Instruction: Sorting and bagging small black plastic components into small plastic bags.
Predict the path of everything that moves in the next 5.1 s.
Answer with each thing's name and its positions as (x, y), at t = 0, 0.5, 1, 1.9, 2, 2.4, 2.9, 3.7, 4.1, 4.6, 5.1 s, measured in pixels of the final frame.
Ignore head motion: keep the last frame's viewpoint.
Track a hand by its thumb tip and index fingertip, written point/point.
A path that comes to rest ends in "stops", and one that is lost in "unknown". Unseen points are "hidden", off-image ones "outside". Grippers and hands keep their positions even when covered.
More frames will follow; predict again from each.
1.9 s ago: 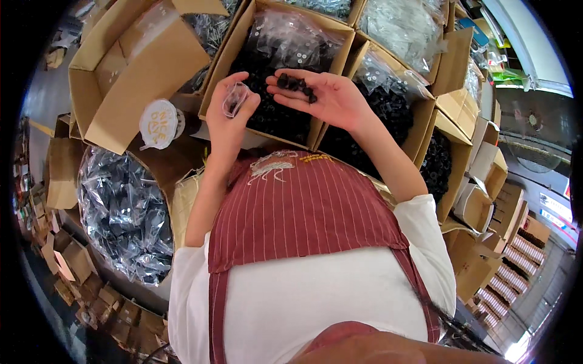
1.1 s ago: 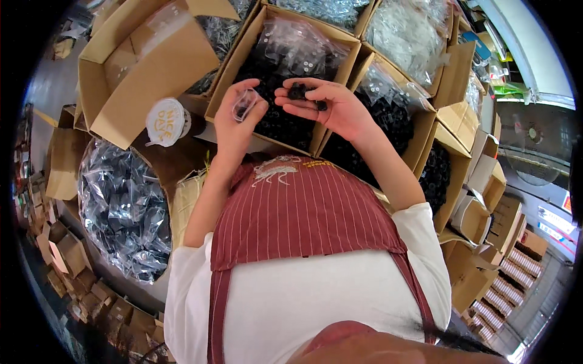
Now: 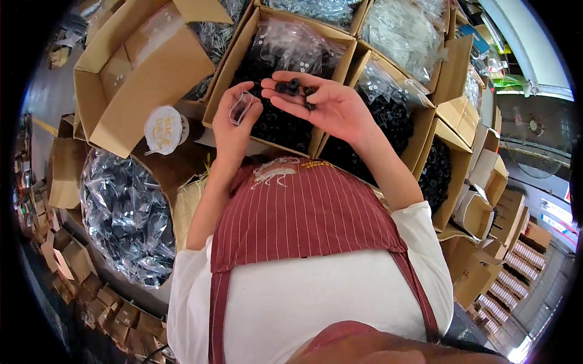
small clear zip bag: (241, 107) (246, 108) (291, 105) (292, 104) (297, 100) (298, 97) (242, 88) (285, 98) (321, 73) (346, 73) (342, 72)
left hand: (259, 105)/(251, 85) (264, 108)/(255, 87) (305, 109)/(296, 89) (302, 109)/(297, 87) (312, 111)/(303, 88) (315, 107)/(302, 80) (264, 90)/(252, 71) (299, 108)/(295, 78) (314, 105)/(321, 88) (329, 112)/(335, 81) (329, 108)/(328, 77)
right hand: (314, 97)/(279, 78) (304, 91)/(279, 79) (298, 50)/(299, 79) (291, 88)/(288, 80) (288, 72)/(286, 80) (298, 71)/(271, 75) (288, 112)/(288, 98) (293, 97)/(283, 81) (349, 56)/(345, 50) (383, 60)/(376, 56) (380, 61)/(374, 59)

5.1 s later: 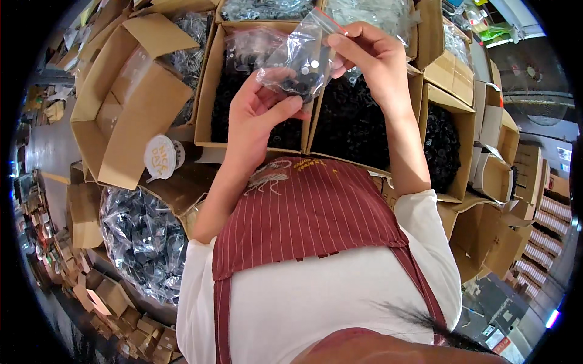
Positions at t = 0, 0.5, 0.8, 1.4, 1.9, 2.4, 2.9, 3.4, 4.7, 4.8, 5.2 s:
small clear zip bag: (302, 62) (306, 63) (364, 57) (391, 75) (385, 70) (379, 65) (379, 65) (379, 65) hidden hidden hidden
small clear zip bag: hidden hidden hidden hidden hidden (119, 71) (236, 130) (246, 149) (227, 151) (225, 152) (223, 134)
left hand: (297, 100)/(291, 71) (297, 96)/(295, 72) (234, 90)/(241, 82) (130, 91)/(128, 89) (125, 86)/(123, 95) (105, 72)/(110, 72) (232, 121)/(221, 114) (219, 127)/(220, 145) (239, 148)/(228, 136) (238, 146)/(227, 136) (239, 126)/(231, 117)
right hand: (336, 39)/(331, 39) (342, 43)/(335, 43) (397, 55)/(392, 49) (414, 79)/(414, 72) (388, 85)/(393, 77) (374, 77)/(374, 57) (250, 97)/(236, 83) (274, 149)/(276, 151) (267, 145)/(272, 121) (261, 138)/(274, 117) (261, 71)/(249, 98)

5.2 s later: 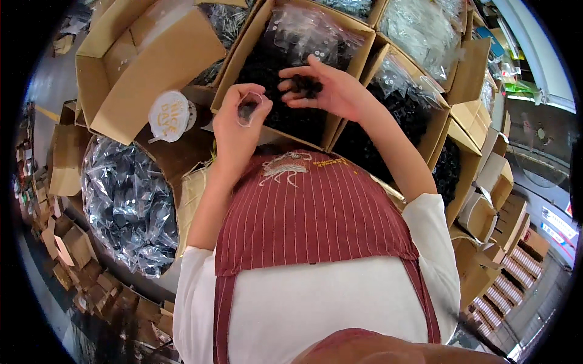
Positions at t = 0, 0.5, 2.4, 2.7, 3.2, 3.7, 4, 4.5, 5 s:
small clear zip bag: (249, 108) (247, 106) (285, 96) (319, 86) (321, 85) (390, 84) (399, 81) (395, 80) (401, 81)
handful of small black plastic parts: (305, 86) (308, 85) (325, 70) (336, 68) hidden hidden hidden hidden hidden
left hand: (268, 104)/(262, 92) (267, 100)/(262, 89) (299, 98)/(292, 81) (334, 92)/(325, 71) (337, 93)/(332, 63) (174, 9)/outside (148, 35)/(143, 33) (135, 27)/(136, 32) outside/(166, 13)
right hand: (309, 55)/(284, 78) (321, 87)/(290, 72) (332, 58)/(307, 53) (340, 36)/(326, 69) (350, 61)/(338, 65) (410, 94)/(406, 88) (424, 83)/(428, 74) (389, 95)/(397, 79) (348, 74)/(341, 57)

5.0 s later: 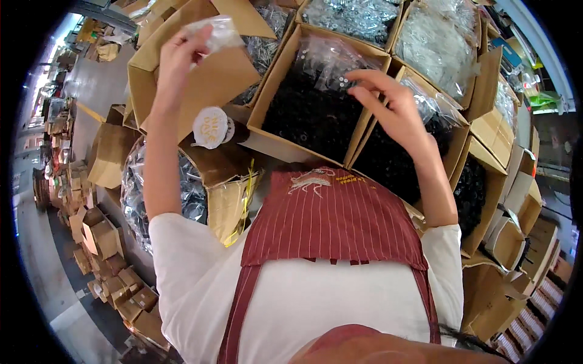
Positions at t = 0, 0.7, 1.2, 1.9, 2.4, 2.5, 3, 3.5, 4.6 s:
small clear zip bag: (215, 35) (296, 64) (297, 103) (295, 125) (292, 111) (295, 110) (278, 112) (286, 133) (275, 118)
left hand: (211, 30)/(206, 42) (185, 41)/(185, 58) (275, 91)/(282, 81) (284, 98)/(282, 97) (313, 116)/(297, 104) (307, 117)/(298, 101) (288, 116)/(279, 105) (308, 143)/(302, 121) (300, 122)/(291, 99)
right hand: (359, 93)/(352, 79) (316, 64)/(309, 65) (311, 93)/(309, 91) (314, 132)/(312, 134) (346, 114)/(312, 103) (346, 119)/(312, 107) (322, 112)/(321, 100) (308, 131)/(322, 121) (345, 114)/(313, 96)

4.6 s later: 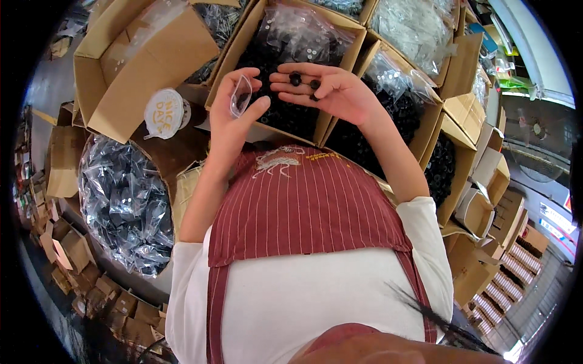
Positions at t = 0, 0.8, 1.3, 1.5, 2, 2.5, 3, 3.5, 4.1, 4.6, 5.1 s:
small clear zip bag: (240, 96) (240, 100) (263, 90) (270, 88) (272, 91) (281, 92) (296, 95) (291, 87) (308, 52) (299, 36) (286, 29)
handful of small black plastic parts: (305, 84) (303, 73) (301, 66) (300, 64) (305, 65) (308, 68) (306, 80) hidden hidden hidden hidden
left hand: (269, 101)/(258, 74) (264, 103)/(254, 81) (287, 95)/(271, 77) (297, 96)/(274, 76) (295, 97)/(279, 75) (300, 101)/(284, 75) (315, 99)/(306, 69) (312, 91)/(301, 61) (257, 81)/(264, 54) (142, 50)/(137, 54) (138, 30)/(136, 38)
right hand: (321, 91)/(283, 70) (296, 103)/(300, 97) (317, 43)/(284, 50) (320, 58)/(282, 44) (329, 73)/(283, 45) (324, 61)/(289, 45) (306, 40)/(294, 77) (289, 86)/(261, 68) (332, 45)/(334, 41) (324, 59)/(320, 48) (311, 38)/(303, 23)

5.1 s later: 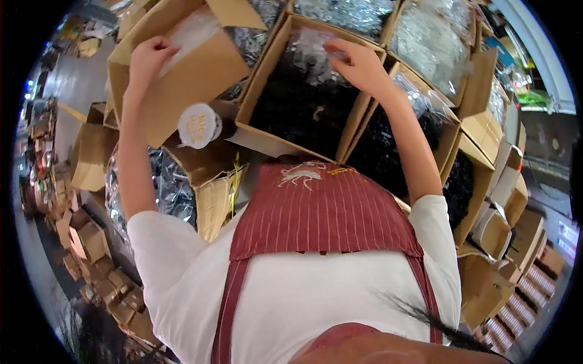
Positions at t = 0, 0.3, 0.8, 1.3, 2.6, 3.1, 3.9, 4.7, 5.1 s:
small clear zip bag: (185, 42) (177, 41) (273, 75) (275, 112) (292, 103) (285, 100) (273, 95) stops
left hand: (172, 45)/(170, 52) (166, 38)/(164, 44) (279, 62)/(277, 58) (277, 93)/(271, 95) (300, 103)/(293, 92) (295, 97)/(289, 87) (290, 93)/(284, 85) stops
right hand: (335, 61)/(326, 47) (313, 63)/(307, 40) (286, 85)/(277, 53) (328, 102)/(314, 79) (311, 141)/(316, 118) (319, 99)/(321, 110) (332, 91)/(309, 96) (318, 91)/(321, 105) (320, 134)/(324, 126)

